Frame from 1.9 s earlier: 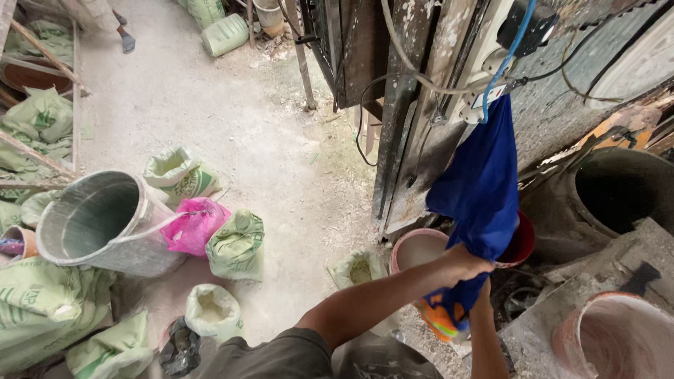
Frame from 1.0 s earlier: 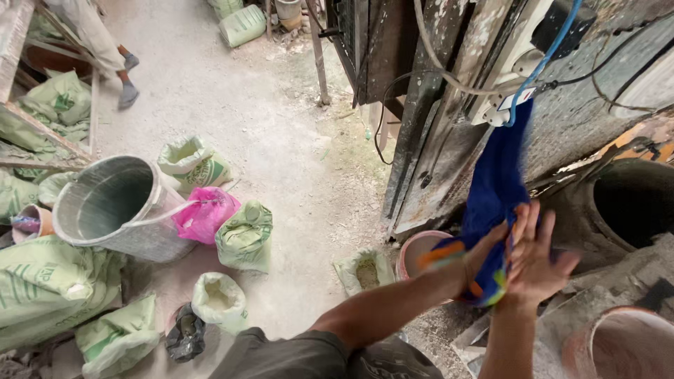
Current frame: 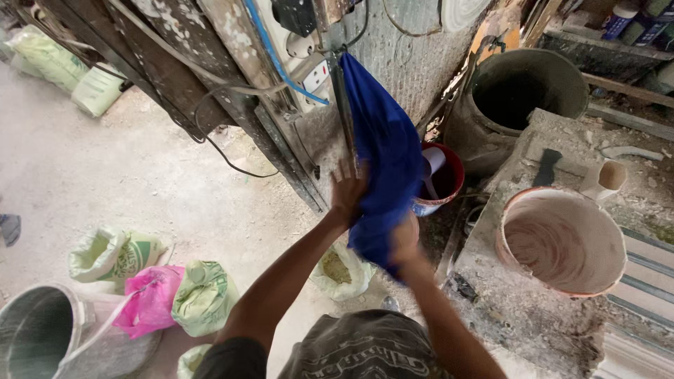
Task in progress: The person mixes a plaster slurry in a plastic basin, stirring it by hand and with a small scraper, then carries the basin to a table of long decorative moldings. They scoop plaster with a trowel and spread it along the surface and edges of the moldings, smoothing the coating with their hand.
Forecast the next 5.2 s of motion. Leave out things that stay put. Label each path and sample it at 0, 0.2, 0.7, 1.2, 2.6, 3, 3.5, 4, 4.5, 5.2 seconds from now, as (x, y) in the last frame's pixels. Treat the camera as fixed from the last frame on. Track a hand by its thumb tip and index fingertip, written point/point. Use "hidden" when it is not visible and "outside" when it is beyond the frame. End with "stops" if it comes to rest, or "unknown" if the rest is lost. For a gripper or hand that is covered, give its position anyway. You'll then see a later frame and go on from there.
blue cloth with colorful print: (383, 163) (382, 157) (350, 147) (359, 173) stops
plaster-coated orange bucket: (560, 242) (560, 242) (560, 242) (560, 242) (560, 242) (553, 246) (565, 221) stops
small metal scraper: (465, 288) (465, 288) (465, 288) (465, 288) (465, 288) (465, 288) (465, 288) (465, 288) (444, 304) (533, 332)
left hand: (382, 184)/(372, 182) (388, 201)/(377, 197) (378, 223)/(376, 215) (354, 322)/(355, 309) (559, 327)/(546, 324) (518, 274)/(502, 267) (493, 298)/(464, 285) (452, 315)/(434, 311) (436, 308)/(421, 302) (534, 357)/(524, 364)
right hand: (374, 208)/(376, 201) (354, 197)/(356, 192) (365, 174)/(370, 187) (392, 313)/(409, 308) outside outside outside outside outside (623, 372)/(614, 357)

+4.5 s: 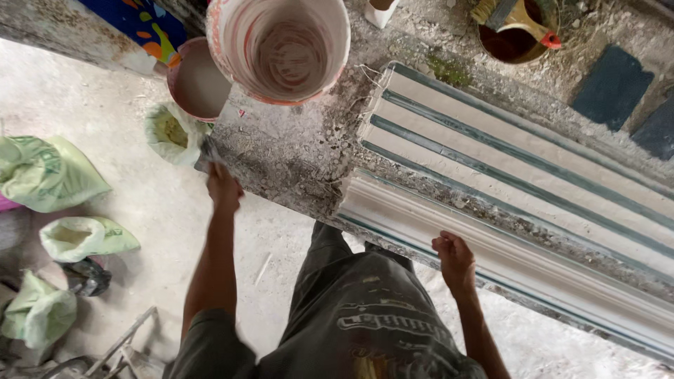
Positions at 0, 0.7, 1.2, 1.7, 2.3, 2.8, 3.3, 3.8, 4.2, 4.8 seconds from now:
small metal scraper: (212, 158) (280, 178) (370, 167) (460, 182) (428, 202) (278, 200) (141, 177) (137, 176) (123, 172) (114, 170)
pink hand brush: hidden hidden outside outside outside (422, 196) (227, 154) (250, 134) (219, 155) (219, 156)
left hand: (220, 162)/(215, 158) (295, 199)/(293, 206) (361, 192)/(352, 175) (434, 203)/(418, 195) (406, 228)/(390, 217) (290, 221)/(277, 213) (174, 200)/(166, 192) (170, 195)/(163, 188) (161, 194)/(155, 186) (151, 190)/(146, 183)
right hand: (438, 239)/(440, 232) (367, 203)/(371, 191) (479, 182)/(477, 183) (672, 185)/(657, 192) outside (427, 192)/(425, 186) (225, 155)/(233, 128) (273, 135)/(285, 111) (246, 169)/(254, 140) (239, 168)/(244, 159)

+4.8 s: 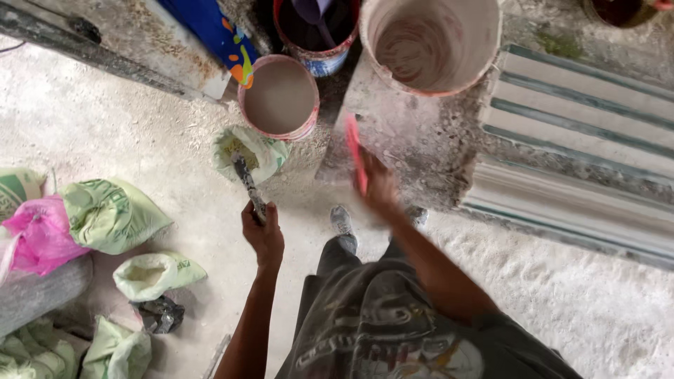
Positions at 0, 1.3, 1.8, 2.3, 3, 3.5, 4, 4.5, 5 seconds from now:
small metal scraper: (250, 186) outside (663, 131) (561, 177) (504, 219) (497, 215) (488, 213) (522, 225) (508, 220)
pink hand brush: (356, 156) outside outside hidden hidden hidden hidden hidden hidden
left hand: (272, 203)/(261, 198) outside (669, 159)/(646, 145) (577, 225)/(560, 201) (514, 234)/(501, 213) (512, 218)/(495, 208) (505, 210)/(484, 204) (527, 232)/(514, 220) (471, 195)/(450, 179)
right hand: (349, 170)/(351, 161) outside outside (555, 191)/(547, 189) (498, 225)/(504, 223) (477, 215)/(475, 216) (469, 209)/(467, 214) (516, 229)/(513, 216) (451, 199)/(445, 184)

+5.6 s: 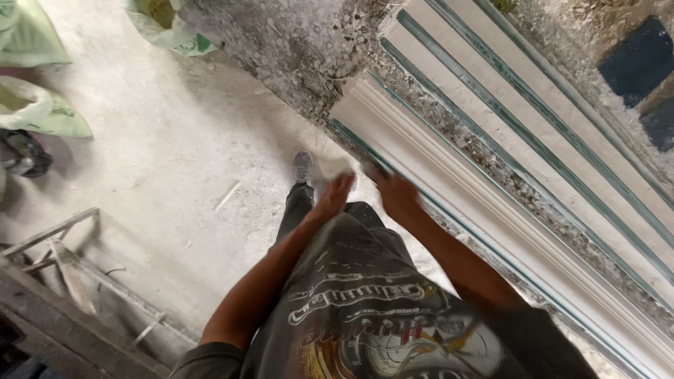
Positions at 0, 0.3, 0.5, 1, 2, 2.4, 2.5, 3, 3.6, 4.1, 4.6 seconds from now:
small metal scraper: (373, 172) (341, 148) (369, 168) (333, 159) (399, 231) (373, 210) (405, 235) (417, 235) (476, 293) (489, 302) (503, 315)
left hand: (353, 171)/(354, 170) (315, 151)/(318, 153) (310, 152)/(315, 159) (341, 125)/(342, 116) (344, 165)/(365, 160) (391, 194)/(416, 190) (401, 202)/(428, 198) (446, 237)/(475, 229) (465, 259)/(493, 245) (460, 253)/(482, 239) (460, 253)/(483, 240)
right hand: (377, 186)/(370, 169) (350, 160)/(340, 141) (358, 171)/(354, 158) (326, 171)/(327, 151) (416, 221)/(406, 216) (397, 210)/(400, 213) (419, 230)/(420, 230) (422, 233)/(425, 235) (487, 286)/(481, 281) (502, 300)/(494, 288) (515, 309)/(503, 298)

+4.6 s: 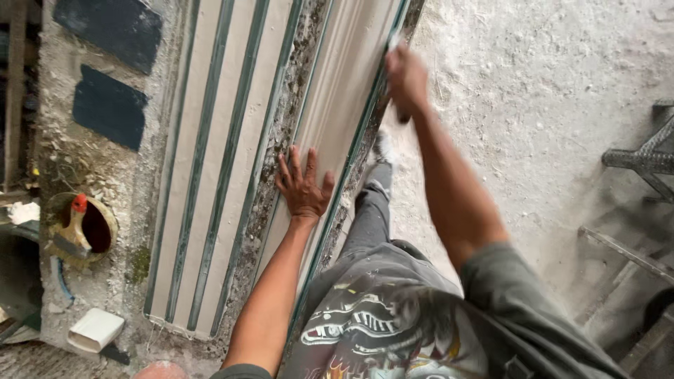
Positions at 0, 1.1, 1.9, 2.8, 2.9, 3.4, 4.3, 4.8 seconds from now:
small metal scraper: (397, 72) outside outside outside outside outside outside outside
left hand: (334, 168)/(312, 142) (379, 33)/outside (380, 38)/outside outside outside outside outside outside
right hand: (381, 63)/(374, 80) outside outside outside outside outside outside outside

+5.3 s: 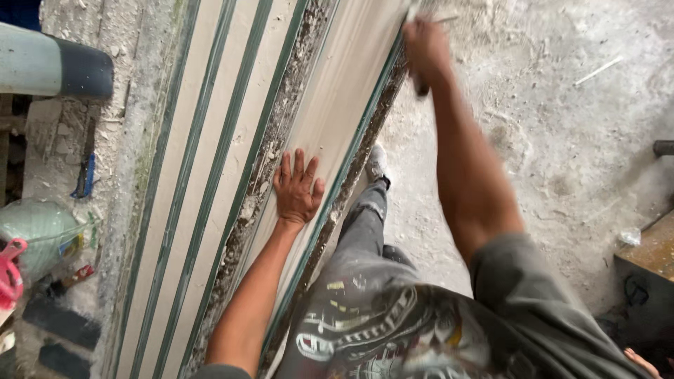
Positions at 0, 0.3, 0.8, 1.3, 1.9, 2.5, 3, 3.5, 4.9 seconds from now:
small metal scraper: (415, 48) (366, 149) (393, 92) (415, 48) outside (387, 117) (385, 110) outside outside
left hand: (323, 176)/(318, 149) (328, 154)/(322, 129) (384, 49)/(373, 10) (382, 53)/(372, 16) (375, 64)/(365, 28) (374, 64)/(366, 34) (373, 60)/(367, 28) (373, 58)/(367, 28) outside
right hand: (392, 23)/(390, 48) (363, 106)/(382, 78) (394, 54)/(406, 42) outside outside (396, 64)/(388, 91) (390, 47)/(396, 38) outside outside

